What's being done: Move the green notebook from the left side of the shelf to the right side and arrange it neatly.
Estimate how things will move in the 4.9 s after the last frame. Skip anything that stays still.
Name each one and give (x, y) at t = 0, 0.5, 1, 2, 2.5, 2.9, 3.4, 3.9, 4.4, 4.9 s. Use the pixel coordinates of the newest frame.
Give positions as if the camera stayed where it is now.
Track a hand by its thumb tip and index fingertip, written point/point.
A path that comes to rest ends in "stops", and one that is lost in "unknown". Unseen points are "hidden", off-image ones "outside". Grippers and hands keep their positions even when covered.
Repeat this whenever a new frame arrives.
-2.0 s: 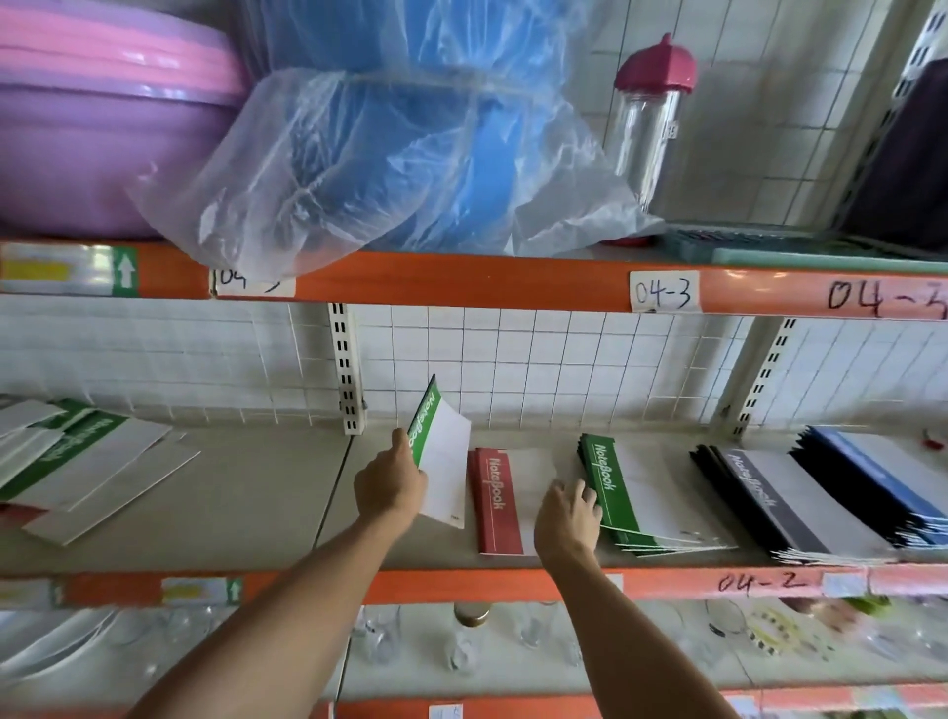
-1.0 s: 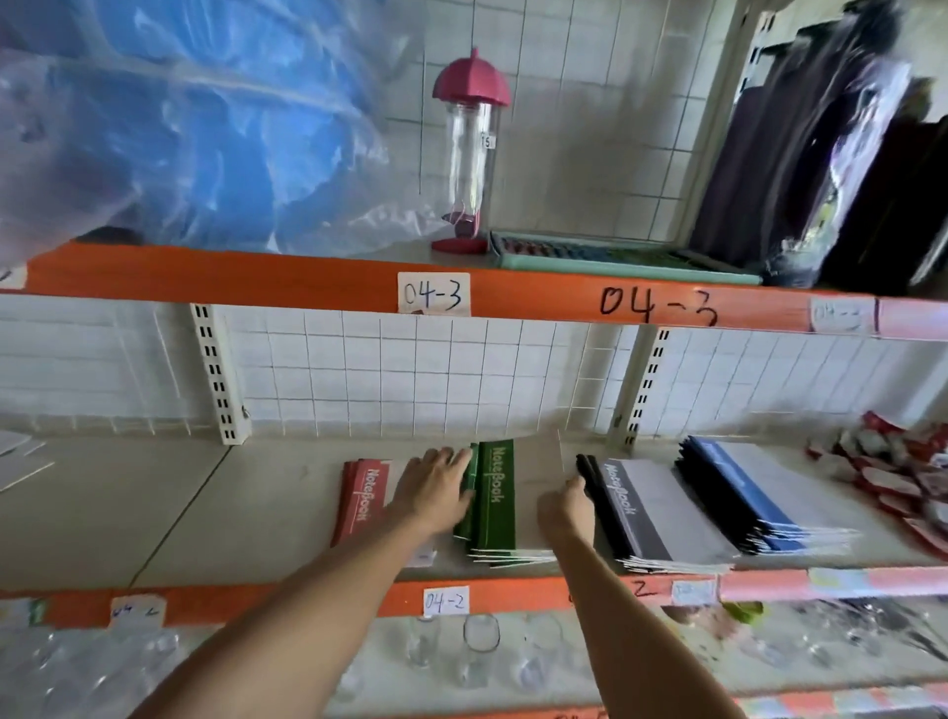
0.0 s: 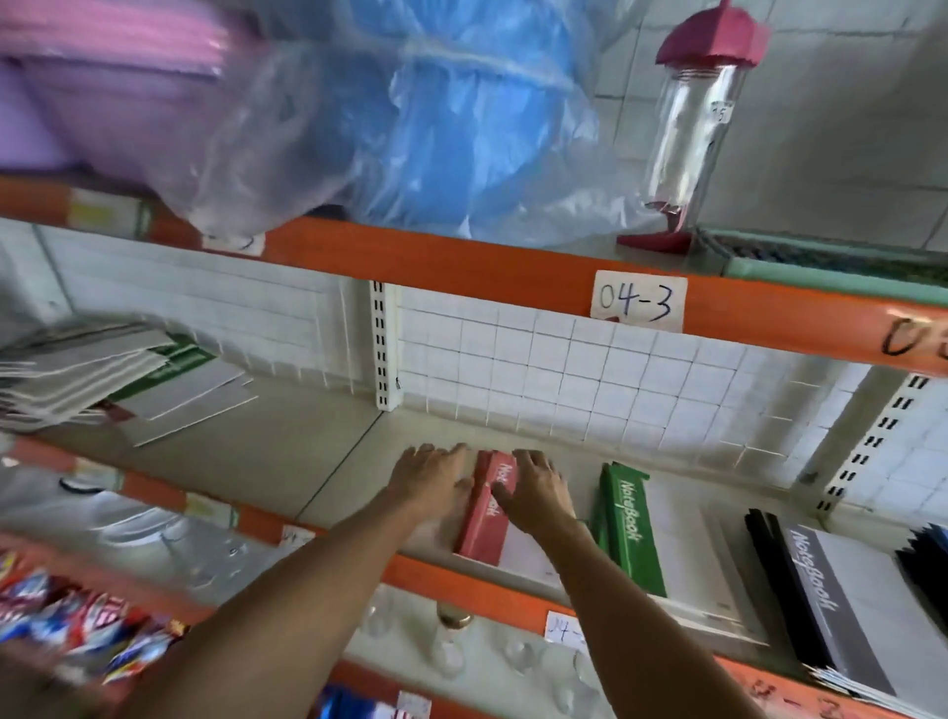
green and white notebook: (175, 379) (175, 379) (175, 379) (255, 419) (242, 428) (232, 412) (245, 411) (375, 420) (458, 433) (542, 454)
red and white notebook: (193, 412) (193, 412) (193, 412) (294, 441) (304, 437) (285, 432) (311, 452) (461, 483) (522, 523) (516, 515)
left hand: (472, 479)/(466, 447) (219, 444)/(216, 416) (130, 419)/(138, 401) (211, 435)/(205, 423) (228, 436)/(187, 430) (212, 432)/(186, 422) (202, 429)/(212, 402) (347, 430)/(352, 410) (427, 434)/(430, 417) (502, 454)/(506, 436)
right hand: (492, 482)/(513, 453) (244, 470)/(277, 441) (139, 446)/(152, 416) (263, 450)/(302, 442) (259, 452)/(304, 461) (272, 450)/(276, 450) (297, 469)/(304, 452) (450, 520)/(468, 494) (545, 543)/(556, 535) (553, 470)/(565, 483)

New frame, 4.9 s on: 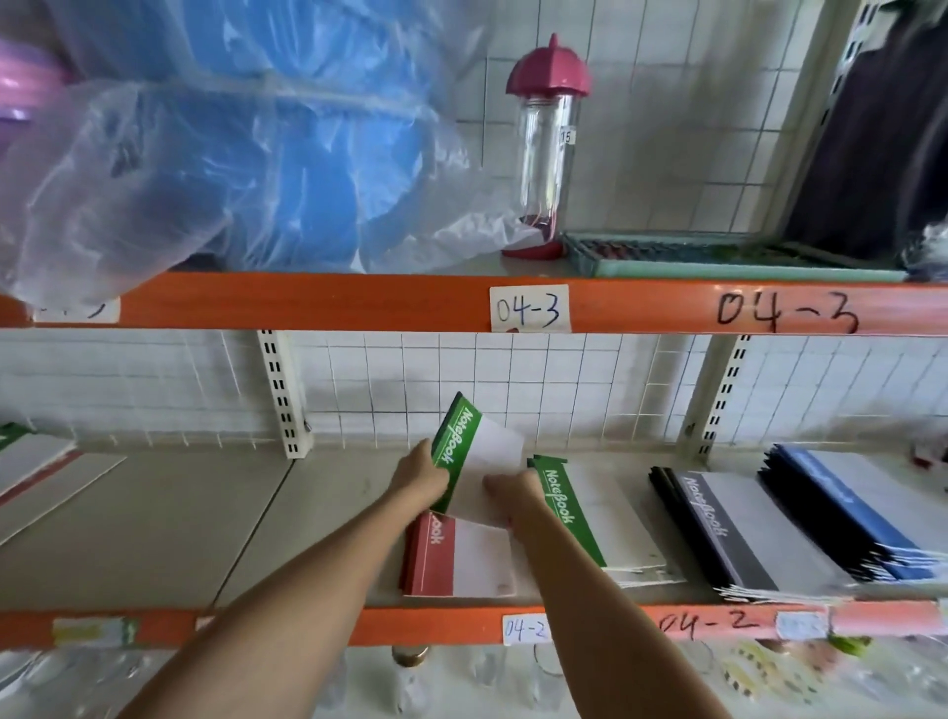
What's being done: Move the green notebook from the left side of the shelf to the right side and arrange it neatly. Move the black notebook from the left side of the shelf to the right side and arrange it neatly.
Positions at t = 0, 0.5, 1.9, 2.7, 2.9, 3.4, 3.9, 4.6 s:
green and white notebook: (477, 463) (578, 492) (572, 484) stops
left hand: (438, 471)/(438, 453) (545, 497)/(532, 454) (82, 519)/(78, 501) outside outside outside outside outside
right hand: (490, 475)/(503, 484) (616, 498)/(621, 482) (98, 537)/(157, 498) outside outside outside outside outside

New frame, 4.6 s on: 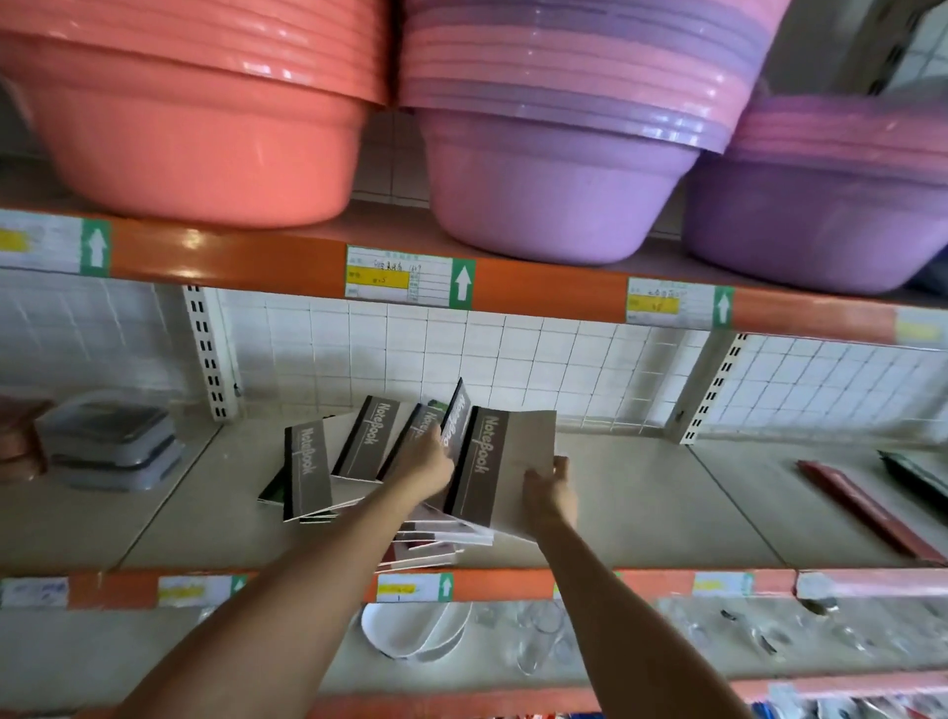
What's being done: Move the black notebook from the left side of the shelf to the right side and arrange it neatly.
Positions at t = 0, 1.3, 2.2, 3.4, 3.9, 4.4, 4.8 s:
black and white notebook: (504, 470) outside outside outside outside outside outside
black and white notebook: (455, 430) outside outside outside outside outside outside
left hand: (438, 457)/(435, 413) outside outside outside outside outside outside
right hand: (533, 478)/(540, 468) outside outside outside outside outside outside

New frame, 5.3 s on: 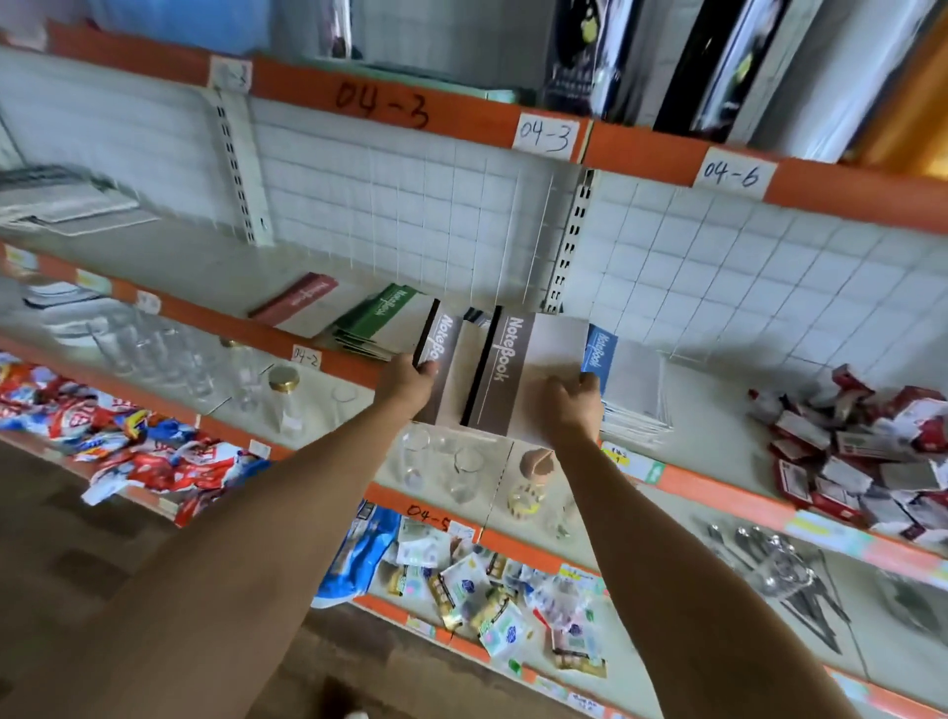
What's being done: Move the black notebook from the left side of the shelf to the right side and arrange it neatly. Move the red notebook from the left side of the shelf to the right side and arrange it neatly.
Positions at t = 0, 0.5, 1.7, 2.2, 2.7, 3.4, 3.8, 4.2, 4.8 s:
black and white notebook: (526, 375) (538, 343) (511, 360) stops
black and white notebook: (449, 366) (473, 356) hidden hidden hidden hidden hidden hidden hidden
black and white notebook: hidden hidden hidden hidden hidden hidden hidden (65, 195) (96, 215)
red and white notebook: hidden hidden (110, 219) (110, 219) (110, 219) (110, 219) (110, 219) (107, 215) (143, 235)
left hand: (433, 360)/(420, 370) (456, 339)/(450, 327) (416, 314)/(403, 300) (253, 297)/(238, 288) (117, 277)/(108, 270) (94, 211)/(91, 205) (43, 192)/(44, 186) (43, 194)/(53, 187) (92, 218)/(102, 202)
right hand: (559, 386)/(567, 385) (558, 345)/(566, 346) (439, 328)/(463, 309) (273, 318)/(299, 289) (136, 297)/(171, 272) (112, 231)/(143, 217) (56, 214)/(86, 203) (43, 210)/(91, 211) (102, 230)/(150, 232)

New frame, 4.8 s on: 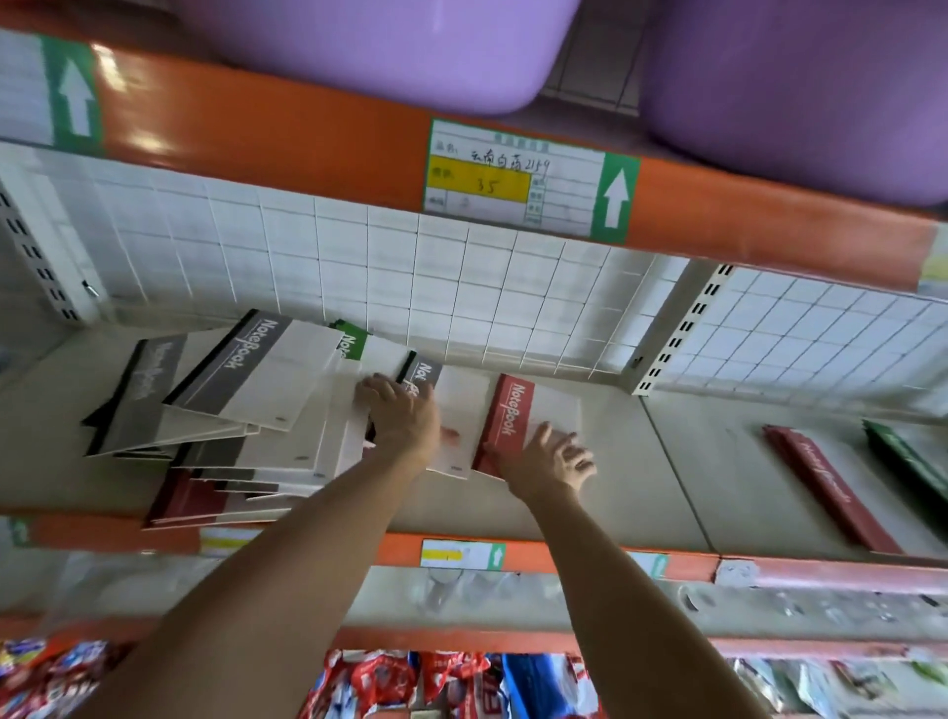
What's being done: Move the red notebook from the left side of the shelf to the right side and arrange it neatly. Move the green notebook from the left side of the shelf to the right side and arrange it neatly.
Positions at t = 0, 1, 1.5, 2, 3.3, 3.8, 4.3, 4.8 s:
black and white notebook: (444, 415) (475, 416) (563, 449) (731, 455) (844, 445) outside outside outside
red and white notebook: (530, 430) (520, 444) (625, 457) (821, 488) (852, 497) stops
left hand: (426, 419)/(413, 380) (460, 428)/(452, 387) (537, 434)/(534, 408) (715, 458)/(701, 430) (854, 443)/(833, 419) outside outside outside
right hand: (492, 446)/(553, 427) (533, 445)/(575, 443) (656, 458)/(668, 458) (884, 510)/(863, 482) (892, 451)/(882, 479) outside outside outside

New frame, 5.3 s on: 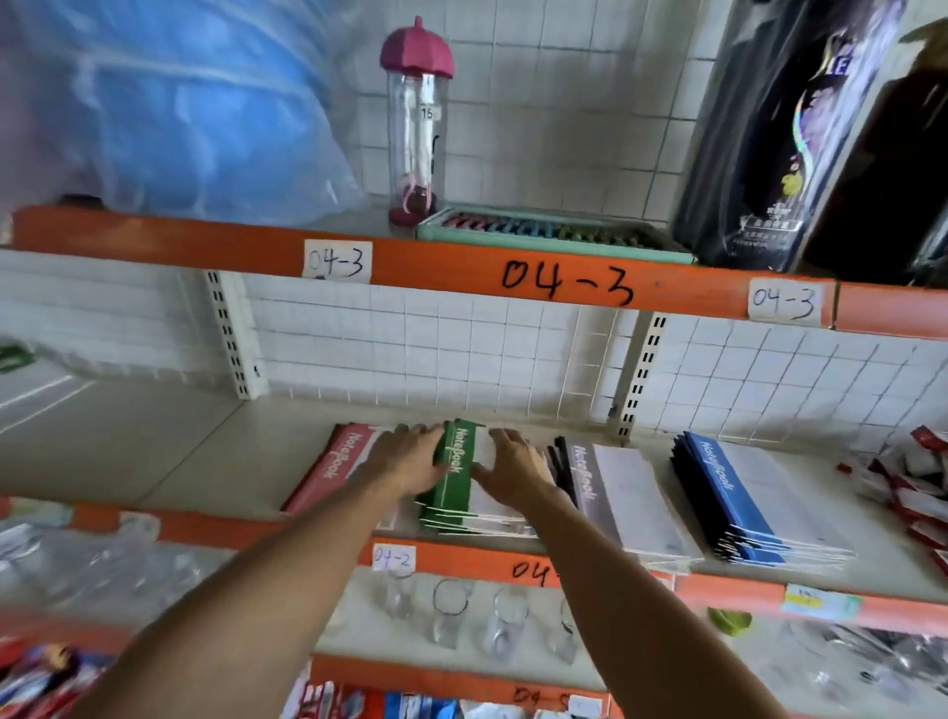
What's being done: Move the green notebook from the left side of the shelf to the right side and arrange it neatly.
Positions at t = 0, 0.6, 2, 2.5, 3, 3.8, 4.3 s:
green and white notebook: hidden hidden (36, 396) (43, 414) (58, 402) (148, 410) (247, 422)
red and white notebook: hidden hidden (89, 428) (84, 439) (73, 437) (153, 443) (304, 456)
left hand: (448, 464)/(439, 437) (161, 488)/(158, 462) (31, 427)/(35, 411) (32, 437)/(18, 394) (24, 404)/(44, 381) (117, 411)/(131, 397) (216, 416)/(226, 398)
right hand: (470, 466)/(489, 434) (179, 500)/(221, 464) (78, 419)/(138, 408) (63, 444)/(136, 441) (92, 440)/(117, 439) (159, 470)/(196, 457) (326, 472)/(347, 463)

